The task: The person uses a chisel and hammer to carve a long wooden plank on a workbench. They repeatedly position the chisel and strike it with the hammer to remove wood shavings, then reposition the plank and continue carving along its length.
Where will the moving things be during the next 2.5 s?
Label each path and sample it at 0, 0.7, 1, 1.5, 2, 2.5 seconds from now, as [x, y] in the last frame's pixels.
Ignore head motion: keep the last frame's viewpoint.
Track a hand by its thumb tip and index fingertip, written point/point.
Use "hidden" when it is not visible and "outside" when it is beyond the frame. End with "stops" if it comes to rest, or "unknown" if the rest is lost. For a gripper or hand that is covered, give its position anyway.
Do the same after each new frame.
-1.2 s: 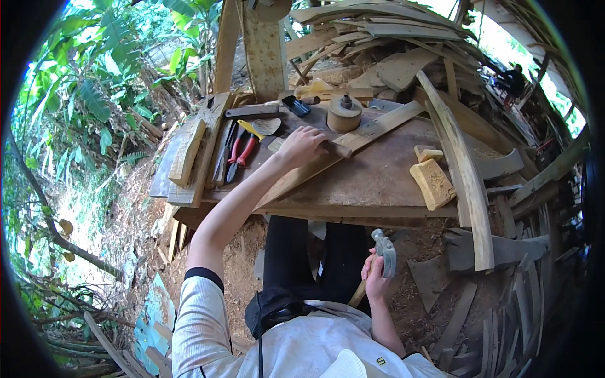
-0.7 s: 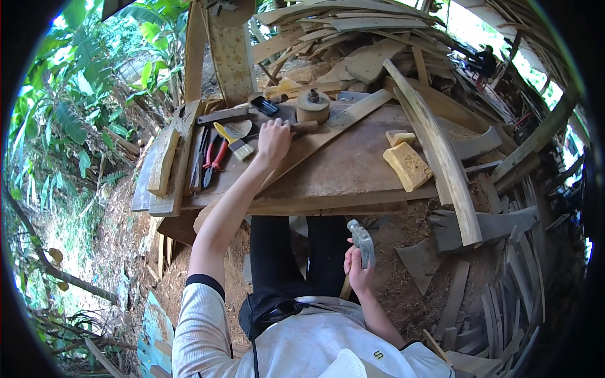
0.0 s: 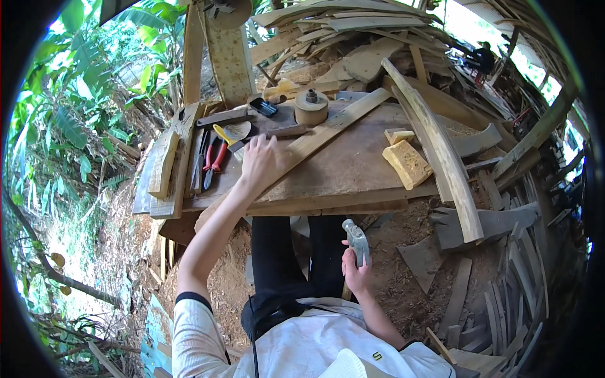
claw hammer with wooden handle: [354, 259] [351, 234] [371, 180] [371, 162] [366, 160] [357, 158]
left hand: [286, 155]/[271, 138] [279, 196]/[264, 167] stops
right hand: [345, 251]/[343, 243] [343, 233]/[341, 223] [364, 172]/[370, 157] [366, 154]/[369, 138] [372, 144]/[369, 138] [364, 151]/[367, 147]

